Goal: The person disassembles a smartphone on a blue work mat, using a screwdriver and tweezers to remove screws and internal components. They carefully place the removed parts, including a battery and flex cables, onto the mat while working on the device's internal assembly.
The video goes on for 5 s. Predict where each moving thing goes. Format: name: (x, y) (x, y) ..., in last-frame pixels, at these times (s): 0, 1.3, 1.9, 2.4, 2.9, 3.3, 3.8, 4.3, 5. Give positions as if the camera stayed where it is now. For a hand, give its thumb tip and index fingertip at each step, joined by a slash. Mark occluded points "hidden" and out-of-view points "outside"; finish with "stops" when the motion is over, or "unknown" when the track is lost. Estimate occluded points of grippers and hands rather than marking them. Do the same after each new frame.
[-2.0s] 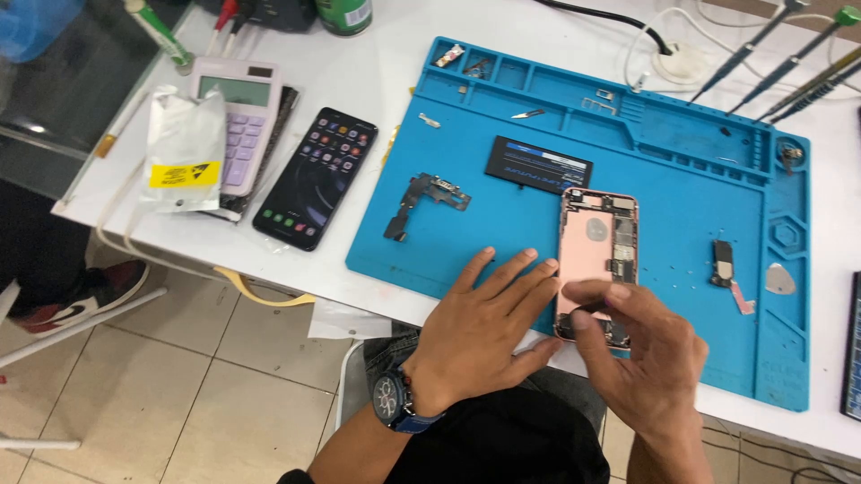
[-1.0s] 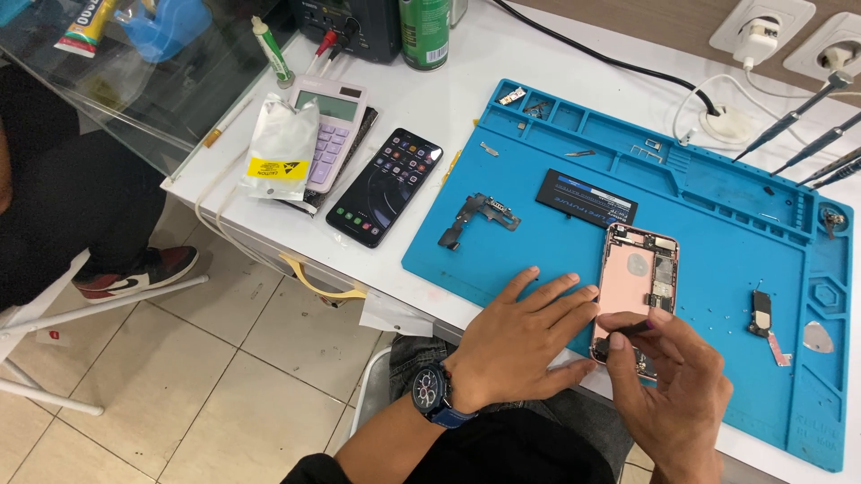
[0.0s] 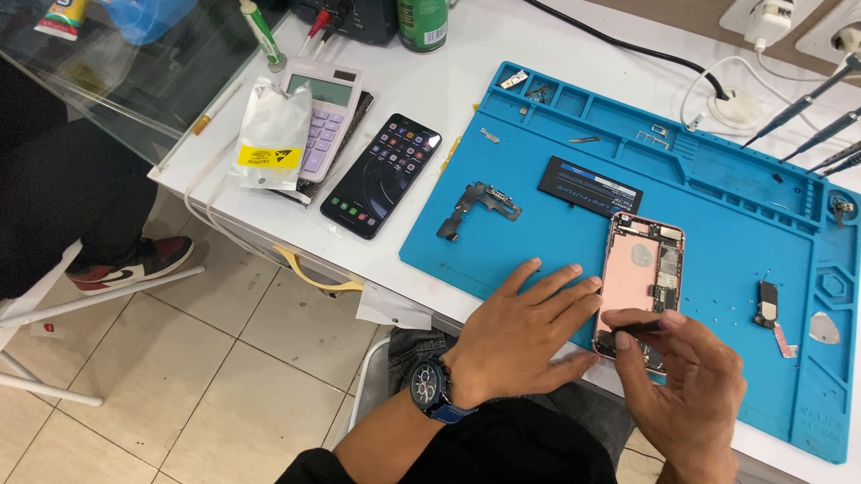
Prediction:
black screwdriver with pink cap: (643, 327) (637, 323) (705, 328) (675, 327) (672, 325) (658, 327) (645, 321) (655, 314) outside
opened rose gold phone housing: (640, 286) (643, 286) (649, 285) (654, 283) (655, 284) (654, 284) (653, 285) (652, 285) (676, 290)
left hand: (598, 360)/(598, 296) (598, 359)/(600, 295) (604, 348)/(610, 311) (611, 347)/(608, 323) (611, 344)/(609, 319) (611, 345)/(607, 320) (608, 346)/(603, 321) (608, 347)/(604, 321) (639, 324)/(618, 332)
right hand: (623, 341)/(668, 310) (611, 334)/(669, 306) (668, 339)/(756, 328) (645, 340)/(720, 322) (644, 337)/(716, 322) (639, 340)/(702, 321) (610, 330)/(668, 305) (633, 331)/(684, 299) (825, 386)/outside

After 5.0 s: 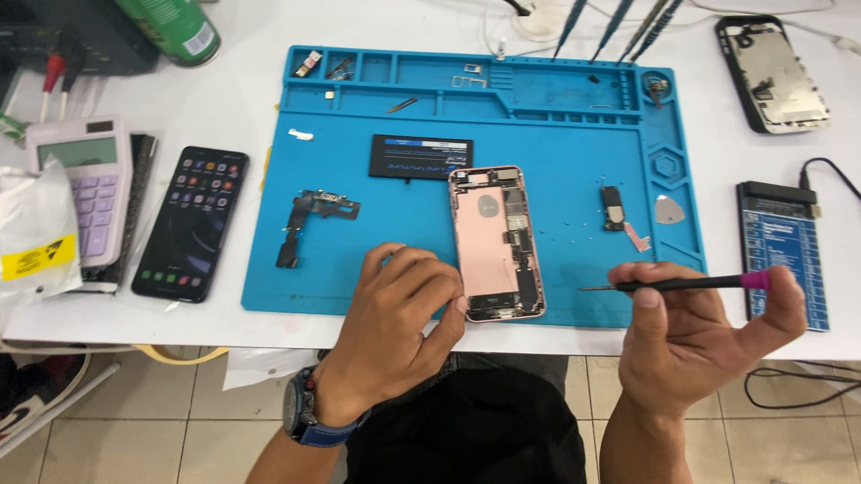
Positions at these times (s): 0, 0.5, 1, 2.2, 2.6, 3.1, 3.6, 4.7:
black screwdriver with pink cap: (679, 284) (715, 277) (706, 276) (697, 276) (699, 278) (531, 287) (490, 277) (486, 284)
left hand: (463, 298)/(456, 308) (556, 207)/(549, 207) (531, 203)/(519, 221) (533, 201)/(519, 224) (540, 189)/(532, 209) (471, 334)/(454, 278) (461, 327)/(452, 281) (389, 333)/(347, 268)
right hand: (649, 284)/(769, 273) (684, 277)/(792, 263) (680, 280)/(779, 265) (673, 277)/(771, 261) (676, 278)/(775, 262) (512, 302)/(568, 278) (482, 290)/(516, 265) (471, 296)/(501, 267)

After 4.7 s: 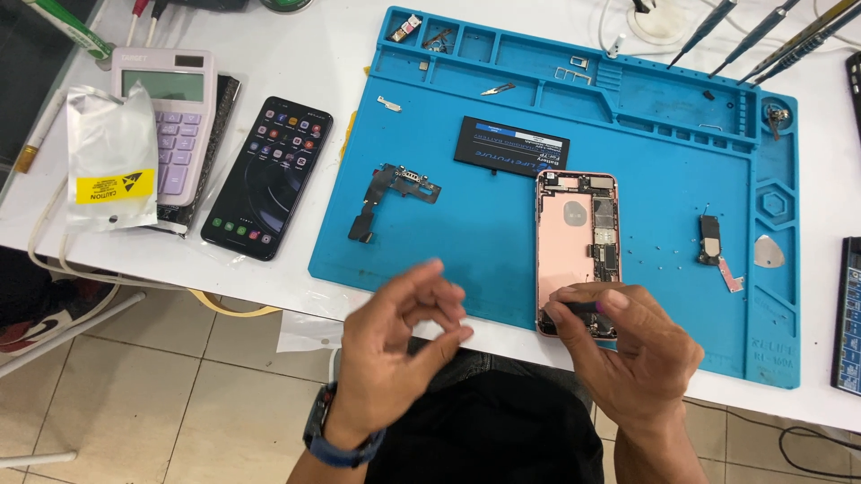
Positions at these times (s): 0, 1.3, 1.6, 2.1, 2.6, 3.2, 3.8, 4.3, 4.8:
black screwdriver with pink cap: (581, 307) (584, 307) (581, 299) (583, 296) (626, 295) (826, 329) (825, 328) (814, 327) (738, 338)
opened rose gold phone housing: (579, 251) (579, 251) (580, 256) (577, 253) (578, 252) (593, 267) stops
left hand: (466, 338)/(437, 263) (528, 378)/(519, 323) (576, 369)/(567, 261) (562, 352)/(548, 254) (557, 339)/(550, 302) (649, 258)/(637, 250) (640, 235)/(621, 244) (644, 229)/(647, 235) (582, 325)/(603, 249)
right hand: (553, 313)/(612, 296) (545, 308)/(608, 297) (552, 310)/(607, 287) (544, 310)/(607, 269) (592, 312)/(684, 279) (779, 318)/outside (779, 326)/outside (772, 322)/outside (691, 337)/(807, 364)

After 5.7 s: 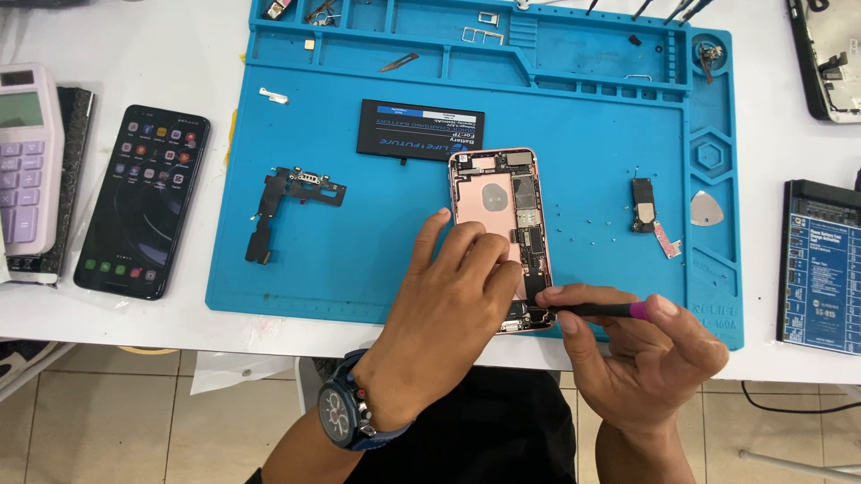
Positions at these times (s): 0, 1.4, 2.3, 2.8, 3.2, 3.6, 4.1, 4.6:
black screwdriver with pink cap: (599, 309) (548, 313) (576, 316) (564, 320) (580, 306) (597, 312) (662, 328) (770, 307)
opened rose gold phone housing: (502, 237) (501, 240) (502, 249) (503, 242) (504, 244) (503, 240) (506, 235) (510, 267)
left hand: (492, 275)/(499, 284) (489, 327)/(499, 321) (480, 343)/(490, 335) (493, 327)/(504, 322) (498, 318)/(518, 308) (513, 317)/(527, 300) (552, 324)/(545, 315) (578, 193)/(579, 211)
right hand: (563, 319)/(647, 312) (524, 317)/(581, 304) (541, 315)/(619, 315) (556, 323)/(599, 310) (551, 314)/(612, 296) (572, 325)/(641, 302) (624, 338)/(743, 332) (736, 304)/outside

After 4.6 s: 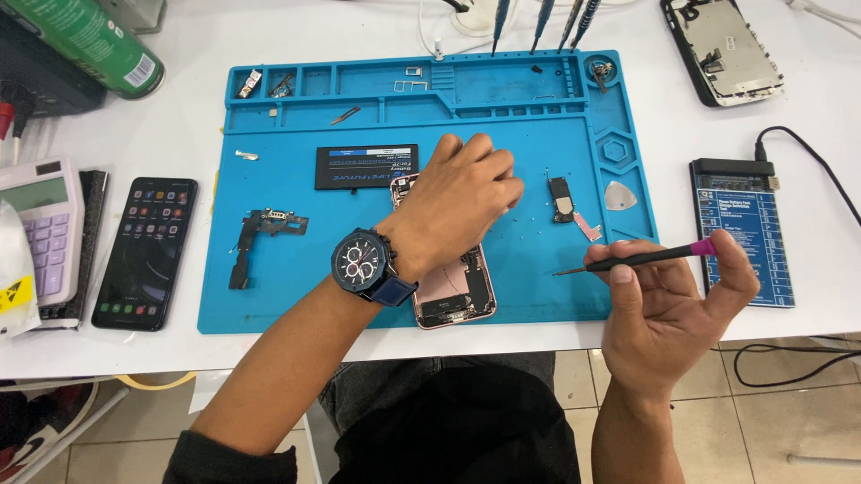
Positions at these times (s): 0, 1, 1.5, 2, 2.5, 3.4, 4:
black screwdriver with pink cap: (639, 258) (567, 306) (519, 305) (523, 304) (539, 309) (560, 307) (541, 1)
opened rose gold phone housing: (449, 266) (441, 246) (442, 244) (442, 242) (438, 243) (445, 253) (443, 253)
left hand: (496, 196)/(497, 210) (431, 318)/(428, 294) (443, 309)/(427, 307) (436, 307)/(441, 300) (414, 311)/(425, 282) (420, 338)/(418, 305) (425, 335)/(416, 309)
right hand: (619, 262)/(708, 243) (556, 318)/(529, 313) (486, 319)/(486, 298) (490, 319)/(488, 297) (529, 328)/(516, 318) (537, 307)/(521, 313) (528, 14)/outside

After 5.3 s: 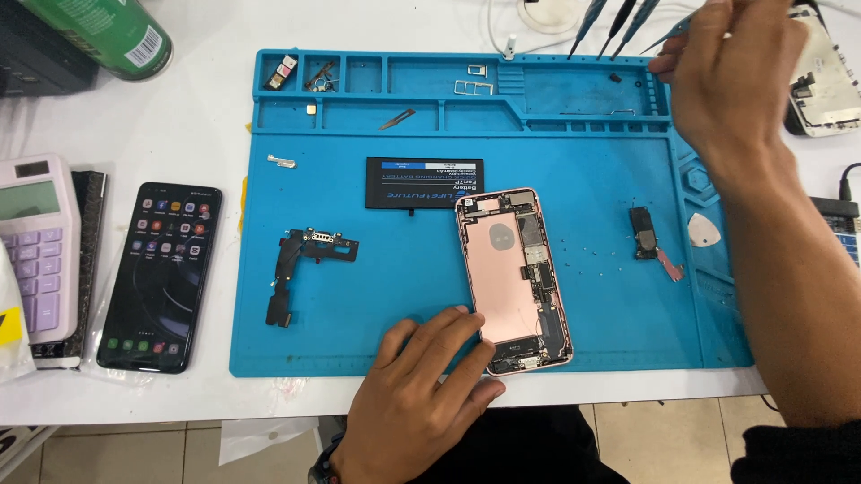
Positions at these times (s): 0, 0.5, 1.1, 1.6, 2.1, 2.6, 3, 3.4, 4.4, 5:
opened rose gold phone housing: (513, 282) (508, 277) (507, 272) (507, 273) (507, 270) (506, 266) (506, 266) (505, 270) (507, 272) (515, 288)
metal tweezers: (669, 36) (655, 387) (598, 391) (554, 404) (550, 432) (572, 437) (564, 416) (567, 416) (604, 421) (674, 425)
black rectangular vibration motor: (517, 348) (517, 348) (517, 348) (517, 348) (517, 348) (517, 348) (517, 348) (517, 348) (517, 337) (585, 207)
small black plastic bracket: hidden hidden hidden hidden (504, 351) (461, 349) (456, 324) hidden hidden (459, 323)
left hand: (500, 382)/(487, 349) (495, 370)/(491, 351) (497, 364)/(494, 345) (493, 359)/(493, 343) (495, 361)/(503, 353) (456, 341)/(462, 328) (447, 325)/(447, 316) (487, 353)/(488, 343) (509, 342)/(520, 332) (582, 202)/(584, 209)
right hand: outside (599, 376)/(598, 373) (575, 372)/(573, 375) (566, 415)/(548, 379) (563, 443)/(549, 405) (589, 477)/(566, 413) (555, 422)/(552, 403) (545, 415)/(542, 400) (602, 444)/(608, 420) (643, 414)/(646, 404)

